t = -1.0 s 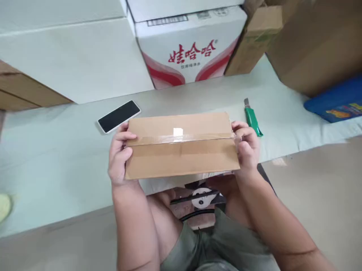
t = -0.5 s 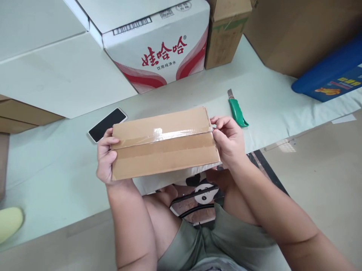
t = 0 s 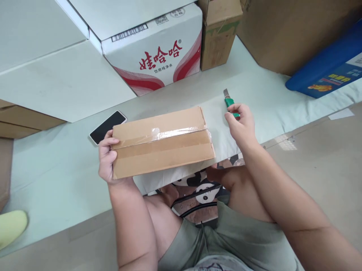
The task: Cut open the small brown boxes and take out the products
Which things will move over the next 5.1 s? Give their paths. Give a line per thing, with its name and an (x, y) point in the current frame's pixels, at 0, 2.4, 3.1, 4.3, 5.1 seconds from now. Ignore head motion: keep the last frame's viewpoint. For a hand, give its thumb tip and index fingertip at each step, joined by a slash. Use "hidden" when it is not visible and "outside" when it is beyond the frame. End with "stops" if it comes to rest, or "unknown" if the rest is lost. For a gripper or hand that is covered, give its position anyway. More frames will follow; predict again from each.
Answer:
green utility knife: (231, 105) (195, 121) (184, 139) hidden (238, 118)
left hand: (116, 154)/(115, 146) (115, 155)/(126, 146) (119, 157)/(127, 144) (118, 157)/(126, 144) (107, 161)/(106, 142)
right hand: (225, 115)/(225, 112) (169, 138)/(193, 115) (163, 143)/(171, 134) unknown

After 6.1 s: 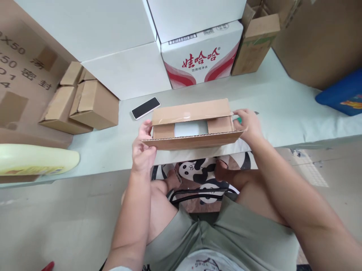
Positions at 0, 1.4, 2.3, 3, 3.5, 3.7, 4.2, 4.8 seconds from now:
small brown cardboard box: (192, 126) (197, 125) (202, 139) (200, 138) (199, 131) (198, 130) (198, 124) (179, 131)
left hand: (154, 148)/(151, 140) (167, 147)/(182, 140) (168, 167)/(184, 152) (173, 133)/(178, 136) (163, 136)/(164, 133) (156, 136)/(157, 132) (150, 131)/(153, 126) (156, 135)/(160, 132)
right hand: (233, 121)/(229, 118) (222, 143)/(216, 112) (225, 139)/(210, 143) (227, 141)/(212, 142) (242, 136)/(230, 133) (243, 133)/(237, 131) (260, 125)/(234, 116) (213, 122)/(219, 127)

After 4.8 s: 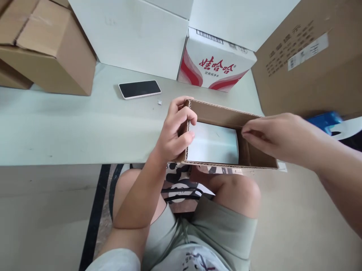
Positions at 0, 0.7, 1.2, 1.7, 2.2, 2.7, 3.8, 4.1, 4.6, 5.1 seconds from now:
small brown cardboard box: (226, 135) (225, 133) (225, 133) (224, 130) (224, 131) (222, 131) (220, 129) (217, 131) (231, 133) (231, 133)
pale blue product box: (213, 145) (213, 145) (215, 142) (220, 138) (223, 135) (221, 136) (220, 132) (225, 131) (236, 128) (238, 129)
left hand: (193, 132)/(192, 129) (195, 131)/(195, 127) (195, 130)/(194, 127) (195, 130)/(195, 125) (197, 131)/(194, 124) (197, 131)/(195, 124) (189, 130)/(190, 122) (193, 129)/(194, 121) (250, 136)/(250, 111) (241, 150)/(245, 110)
right hand: (243, 133)/(246, 139) (242, 139)/(238, 139) (233, 141)/(234, 131) (242, 133)/(242, 142) (247, 128)/(238, 126) (236, 139)/(235, 128) (257, 163)/(242, 125) (251, 160)/(246, 121) (250, 150)/(241, 126) (250, 150)/(239, 136)

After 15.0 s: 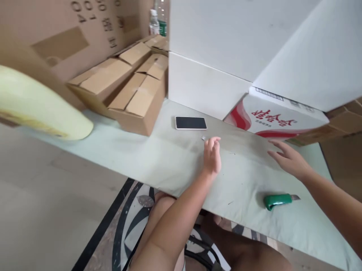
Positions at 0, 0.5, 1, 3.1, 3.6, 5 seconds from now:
green utility knife: (279, 200) (279, 200) (279, 200) (294, 194) (319, 202) outside
small brown cardboard box: (139, 102) (139, 102) (142, 107) (238, 169) (240, 171) (246, 172)
left hand: (214, 141)/(220, 140) (133, 137)/(141, 138) (124, 141)/(128, 140) (228, 151)/(220, 145) (227, 153)/(220, 147) (229, 156)/(224, 149)
right hand: (266, 150)/(265, 143) (140, 120)/(140, 110) (141, 116)/(148, 114) (308, 196)/(297, 188) (312, 193)/(308, 192) outside

